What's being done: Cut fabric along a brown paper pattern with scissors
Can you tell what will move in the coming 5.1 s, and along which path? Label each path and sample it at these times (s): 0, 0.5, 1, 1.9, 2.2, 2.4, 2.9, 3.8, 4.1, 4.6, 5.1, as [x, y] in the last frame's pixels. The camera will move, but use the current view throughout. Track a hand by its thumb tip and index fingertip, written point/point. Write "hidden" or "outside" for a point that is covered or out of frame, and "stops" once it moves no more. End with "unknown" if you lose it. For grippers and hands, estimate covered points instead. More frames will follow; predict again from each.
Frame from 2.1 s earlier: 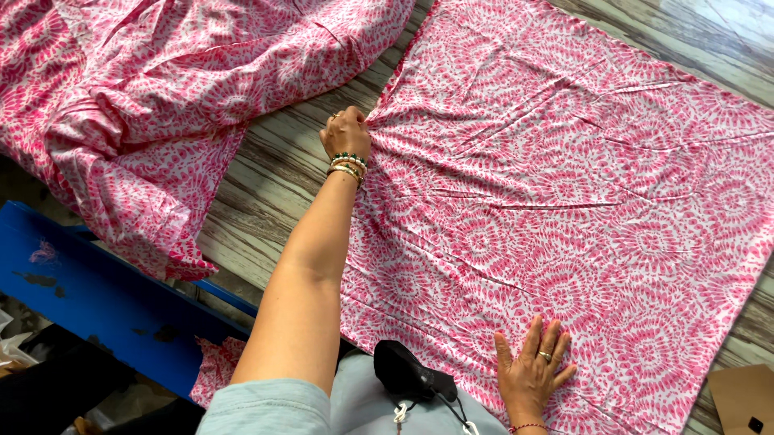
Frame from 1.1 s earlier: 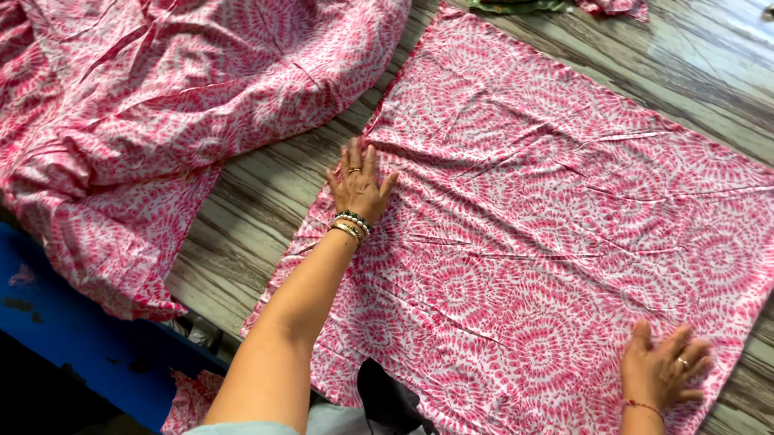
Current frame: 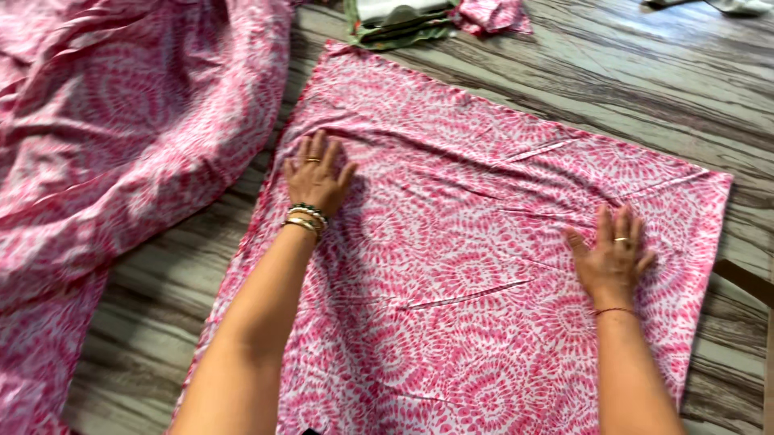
folded pink patterned fabric piece: [466, 278] [470, 261] [422, 330] stops
brown paper pattern with two long straps: hidden hidden hidden outside outside outside outside outside [469, 428] [475, 431] outside
left hand: [357, 164]/[338, 141] [375, 104]/[353, 82] [367, 147]/[348, 106] [297, 414]/[280, 367] [294, 430]/[271, 376] [293, 423]/[271, 373] [284, 423]/[266, 374] [337, 428]/[340, 403] [352, 425]/[354, 406] outside outside
right hand: [571, 229]/[606, 204] [645, 175]/[687, 162] unknown

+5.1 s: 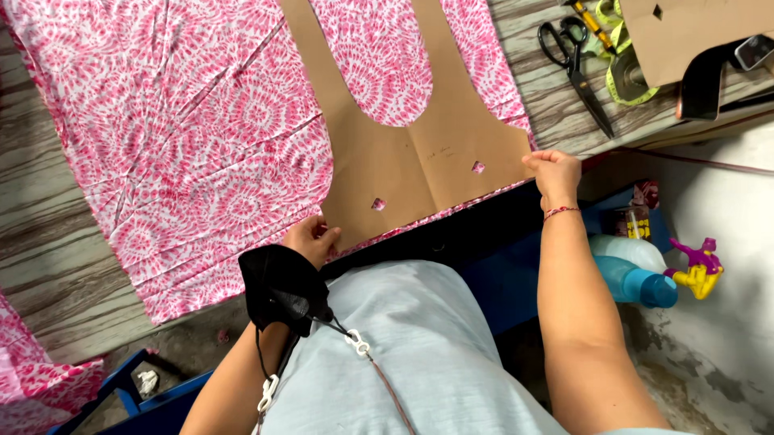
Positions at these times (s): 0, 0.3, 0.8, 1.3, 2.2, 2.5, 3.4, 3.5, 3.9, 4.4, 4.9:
brown paper pattern with two long straps: [420, 163] [422, 162] [421, 163] [423, 161] [415, 169] [422, 161] [432, 150] stops
wide brown paper pattern with centre crease: [689, 30] [689, 30] [689, 30] [689, 30] [675, 13] [685, 13] outside outside outside [284, 101] [275, 98]
left hand: [340, 231]/[333, 225] [342, 231]/[333, 221] [336, 233]/[323, 215] [337, 234]/[324, 215] [330, 234]/[312, 214] [335, 220]/[324, 210] [306, 184]/[287, 168] [332, 173]/[291, 147] [238, 159]/[223, 126] [199, 238]/[207, 202] [202, 224]/[198, 201]
right hand: [522, 159]/[532, 155] [526, 158]/[536, 153] [524, 161]/[534, 159] [526, 161]/[535, 158] [654, 84]/[664, 91] [659, 79]/[665, 85] unknown

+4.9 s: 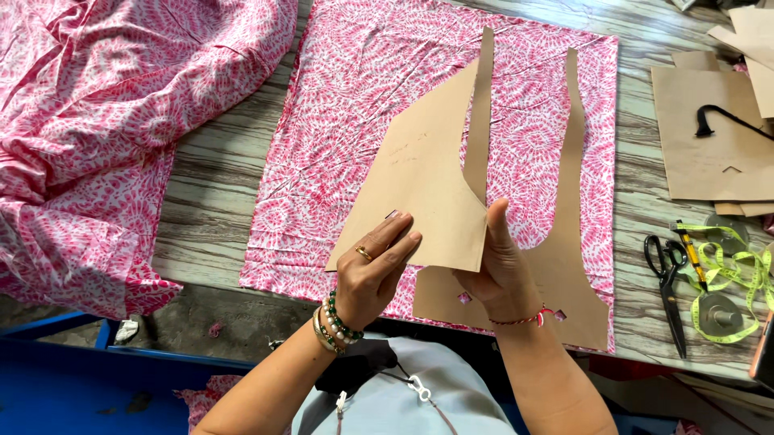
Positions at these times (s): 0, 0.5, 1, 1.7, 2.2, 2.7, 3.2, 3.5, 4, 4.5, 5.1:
wide brown paper pattern with centre crease: [421, 181] [428, 207] [399, 186] [421, 154] [419, 161] [389, 139] [395, 126] [393, 124] [395, 121] [400, 121] [402, 121]
left hand: [409, 249]/[423, 236] [409, 269]/[421, 261] [386, 276]/[384, 227] [341, 163]/[295, 146] [373, 217]/[357, 189] [317, 177]/[309, 149] [320, 162]/[313, 137] [317, 164]/[316, 142] [325, 162]/[321, 142] [375, 184]/[362, 155] [390, 197]/[375, 175]
right hand: [501, 197]/[439, 176] [475, 204]/[423, 206] [428, 220]/[422, 208] [454, 245]/[458, 249] [420, 262]/[424, 266] [465, 223]/[482, 217] [460, 212]/[470, 203] [458, 212]/[464, 204] [459, 208]/[462, 202] [464, 211]/[468, 205] [464, 206]/[469, 193]

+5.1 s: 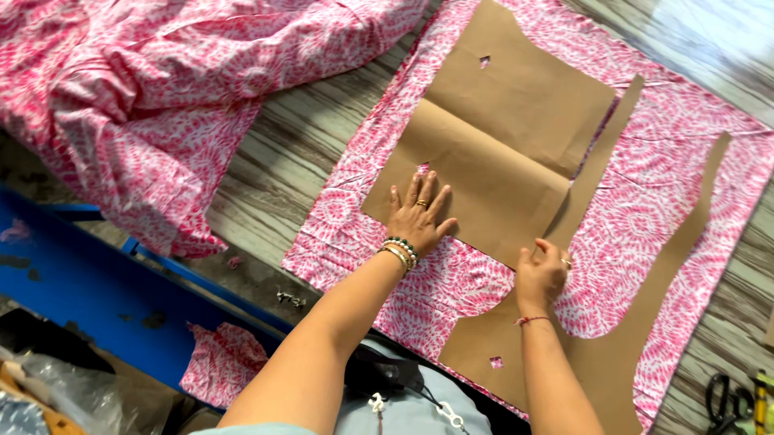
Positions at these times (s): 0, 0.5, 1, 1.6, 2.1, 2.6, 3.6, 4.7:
left hand: [456, 220]/[447, 189] [458, 221]/[448, 189] [455, 218]/[446, 187] [452, 215]/[444, 180] [322, 239]/[292, 220] [312, 234]/[305, 235] [324, 241]/[302, 241] [309, 253]/[281, 252]
right hand: [526, 253]/[538, 242] [485, 202]/[512, 175] [481, 196]/[510, 172] [483, 241]/[517, 212] [545, 357]/[560, 350] [489, 345]/[493, 336] [479, 338]/[482, 332] [479, 338]/[481, 333]

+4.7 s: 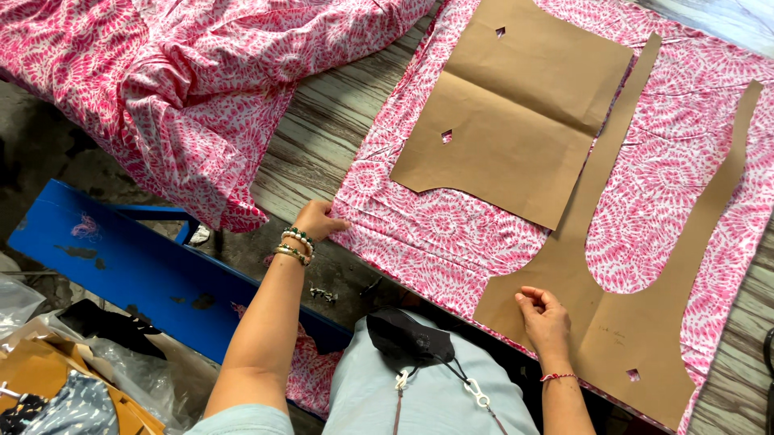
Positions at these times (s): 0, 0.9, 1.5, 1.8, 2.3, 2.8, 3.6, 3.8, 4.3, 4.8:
left hand: [351, 224]/[326, 222] [338, 229]/[327, 227] [333, 226]/[325, 221] [332, 224]/[323, 219] [322, 216]/[309, 205] [457, 280]/[455, 268] [478, 294]/[481, 276] [480, 295]/[483, 275] [476, 291]/[481, 277] [475, 291]/[477, 276]
right hand: [520, 297]/[521, 293] [517, 297]/[523, 290] [516, 295]/[522, 289] [515, 294]/[522, 287] [576, 306]/[582, 302] [663, 411]/[678, 414] [659, 413]/[675, 416] [651, 410]/[665, 412] [660, 412]/[670, 413] [697, 391]/[713, 394]

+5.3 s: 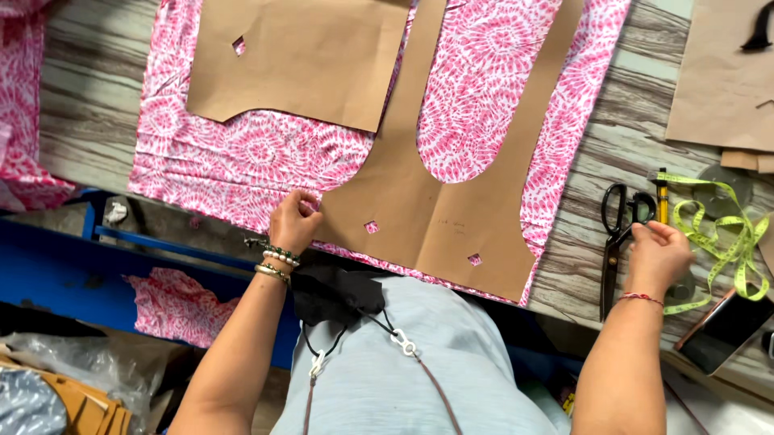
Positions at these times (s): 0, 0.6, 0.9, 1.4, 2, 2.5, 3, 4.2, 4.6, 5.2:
brown paper pattern with two long straps: [432, 217] [432, 215] [434, 217] [434, 218] [450, 217] [457, 209] [453, 206] [459, 211] [438, 210] [435, 213]
small white tailor's chalk: hidden hidden hidden [649, 230] [668, 227] stops
left hand: [312, 216]/[314, 206] [313, 215]/[315, 206] [315, 216]/[316, 205] [315, 218]/[316, 208] [442, 256]/[443, 213] [444, 261]/[450, 212] [435, 258]/[447, 208] [447, 254]/[457, 213] [341, 214]/[331, 190] [322, 219]/[316, 213]
right hand: [636, 225]/[647, 224] [641, 216]/[655, 219] [648, 209]/[655, 214] [662, 222]/[678, 222] [535, 208]/[545, 200] [510, 93]/[528, 65] [534, 17]/outside [530, 263]/[544, 252] [529, 262]/[543, 249] [527, 262]/[536, 249]

